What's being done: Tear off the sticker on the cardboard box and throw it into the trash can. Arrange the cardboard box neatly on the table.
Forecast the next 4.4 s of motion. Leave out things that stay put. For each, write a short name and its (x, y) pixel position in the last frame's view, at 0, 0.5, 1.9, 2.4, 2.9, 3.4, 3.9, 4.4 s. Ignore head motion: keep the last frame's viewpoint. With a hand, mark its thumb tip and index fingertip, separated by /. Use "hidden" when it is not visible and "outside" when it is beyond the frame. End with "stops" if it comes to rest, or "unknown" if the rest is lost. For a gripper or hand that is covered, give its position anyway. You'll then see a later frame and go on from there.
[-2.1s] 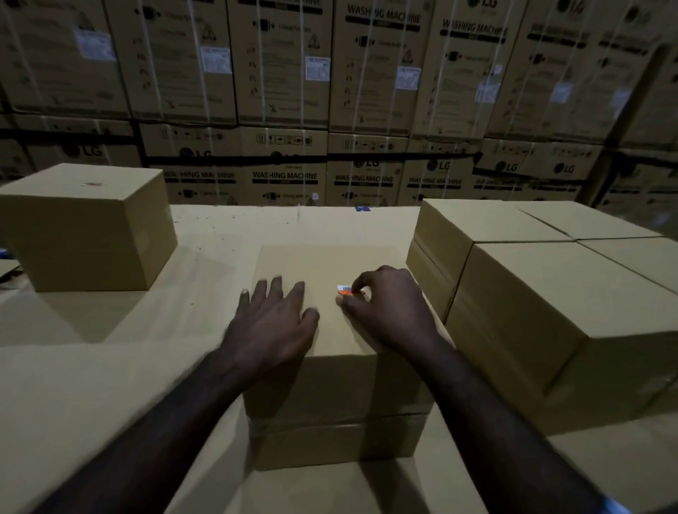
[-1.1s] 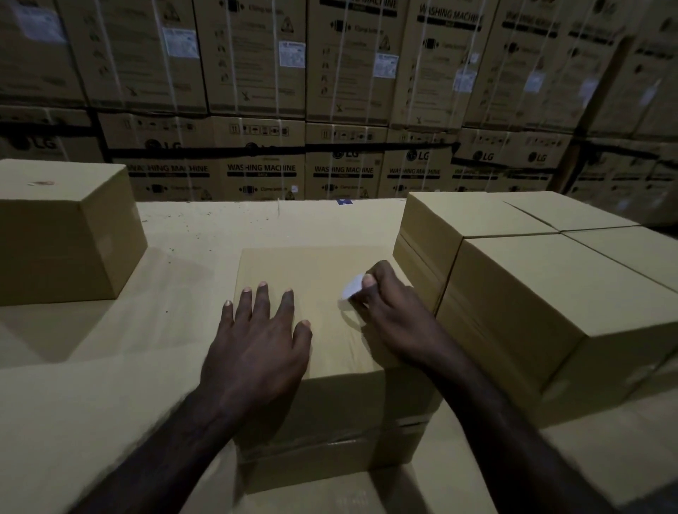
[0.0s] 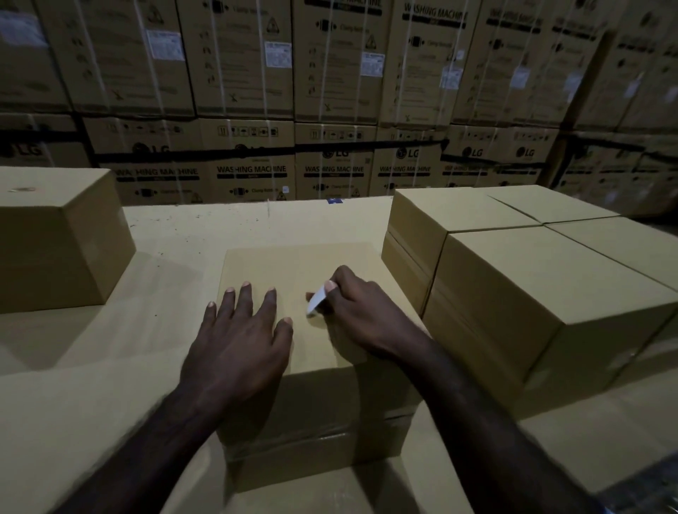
small orange and white sticker: (317, 300) (350, 288) outside outside outside outside hidden hidden
left hand: (288, 314)/(272, 280) (289, 316)/(272, 284) outside outside outside outside outside (590, 315)/(561, 251)
right hand: (325, 280)/(324, 289) (370, 276)/(365, 278) outside outside outside outside outside (605, 284)/(584, 284)

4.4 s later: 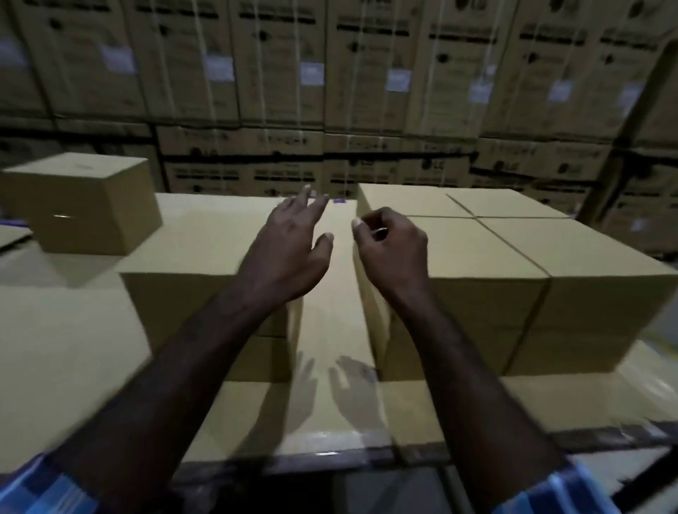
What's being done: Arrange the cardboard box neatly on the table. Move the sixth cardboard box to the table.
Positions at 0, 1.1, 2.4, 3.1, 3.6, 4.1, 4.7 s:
plain cardboard box with wrinkled tape: (207, 286) (200, 274) (479, 152) (490, 151) (554, 157) (566, 158) (568, 151)
left hand: (329, 234)/(324, 193) (187, 226)/(165, 226) (452, 77)/(422, 85) (463, 71)/(436, 78) (538, 83)/(519, 92) (568, 83)/(541, 87) (532, 67)/(507, 48)
right hand: (357, 219)/(359, 224) (246, 230)/(269, 223) (515, 83)/(513, 90) (532, 80)/(531, 86) (606, 86)/(607, 89) (625, 84)/(626, 90) (532, 75)/(533, 85)

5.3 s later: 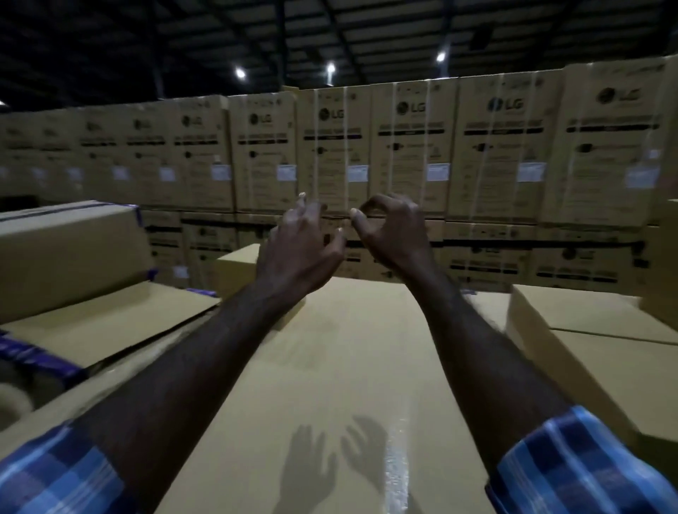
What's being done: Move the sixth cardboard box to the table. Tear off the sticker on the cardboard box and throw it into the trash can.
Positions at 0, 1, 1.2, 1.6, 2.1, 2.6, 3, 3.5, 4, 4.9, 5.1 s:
plain taped cardboard box: (246, 276) (246, 276) (246, 276) (246, 276) (267, 291) (267, 286) (285, 272) (338, 323) (403, 386) (412, 358) (412, 358)
small orange and white sticker: hidden (261, 256) (261, 256) (261, 256) (259, 256) (265, 248) (283, 231) (349, 267) (423, 323) (430, 345) (429, 345)
left hand: (343, 227)/(325, 202) (227, 246)/(218, 231) (230, 245)/(222, 232) (228, 253)/(224, 244) (231, 254)/(228, 254) (233, 244)/(232, 241) (247, 228)/(244, 225) (301, 266)/(295, 260) (365, 319)/(357, 312) (407, 351)/(401, 328) (407, 347)/(402, 327)
right hand: (354, 212)/(359, 214) (254, 245)/(261, 245) (253, 247)/(261, 245) (250, 254)/(263, 249) (260, 259)/(273, 261) (275, 251)/(288, 252) (297, 232)/(310, 231) (376, 274)/(391, 270) (471, 340)/(483, 332) (423, 347)/(435, 341) (422, 341)/(431, 339)

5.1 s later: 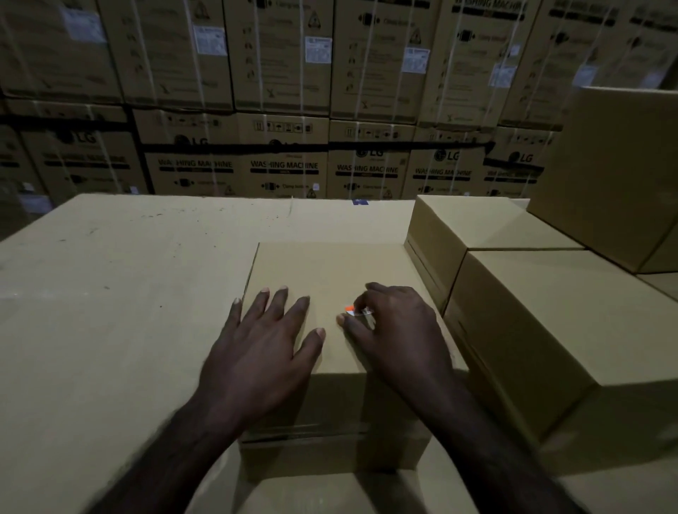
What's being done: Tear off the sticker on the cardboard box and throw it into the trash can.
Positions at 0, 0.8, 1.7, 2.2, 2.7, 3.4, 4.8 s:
small orange and white sticker: (352, 311) (377, 292) (386, 316) (379, 308) (366, 309) (634, 379) outside
left hand: (322, 327)/(308, 284) (321, 335)/(311, 281) (317, 329)/(308, 284) (318, 325)/(308, 284) (317, 327)/(308, 284) (526, 360)/(475, 306) outside
right hand: (342, 309)/(352, 298) (390, 281)/(387, 285) (388, 294)/(385, 308) (386, 283)/(383, 302) (362, 290)/(359, 306) (659, 376)/(649, 376) outside

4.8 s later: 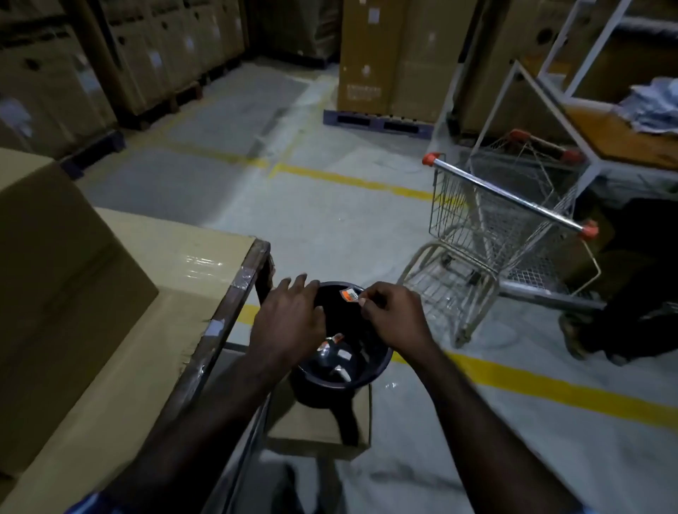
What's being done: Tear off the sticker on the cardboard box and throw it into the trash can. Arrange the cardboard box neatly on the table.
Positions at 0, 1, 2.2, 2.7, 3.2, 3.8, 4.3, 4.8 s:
small orange and white sticker: (350, 295) (339, 325) (359, 385) hidden hidden hidden hidden hidden
left hand: (319, 306)/(314, 282) (317, 311)/(310, 306) (314, 326)/(298, 286) outside unknown
right hand: (363, 301)/(359, 303) (348, 321)/(338, 324) (347, 287)/(342, 283) outside unknown

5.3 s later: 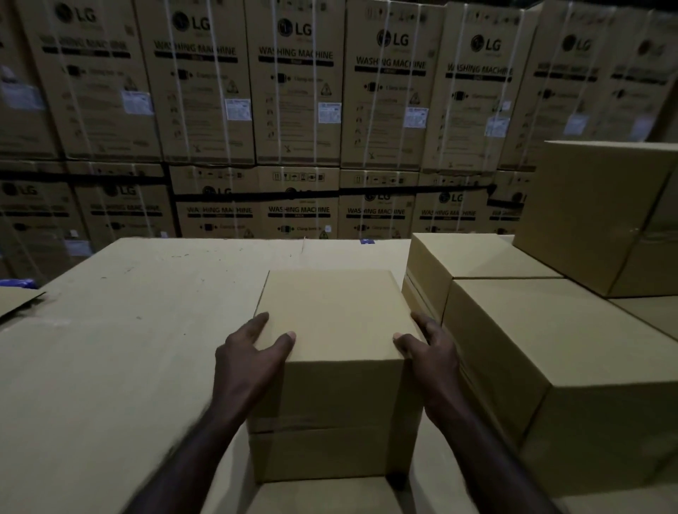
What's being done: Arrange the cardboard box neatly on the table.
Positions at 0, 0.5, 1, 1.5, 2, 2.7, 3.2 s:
plain taped cardboard box: (334, 371) (335, 276) (402, 182) (519, 204) (532, 221) (524, 232) (518, 228)
left hand: (292, 333)/(264, 311) (285, 227)/(257, 201) (358, 76)/(329, 62) (530, 98)/(489, 92) (565, 124)/(524, 118) (555, 128)/(527, 131) (543, 121)/(514, 125)
right hand: (398, 334)/(414, 309) (404, 234)/(421, 210) (510, 83)/(507, 72) (677, 94)/(669, 91) outside/(657, 131) (643, 140)/(635, 146) (625, 136)/(620, 146)

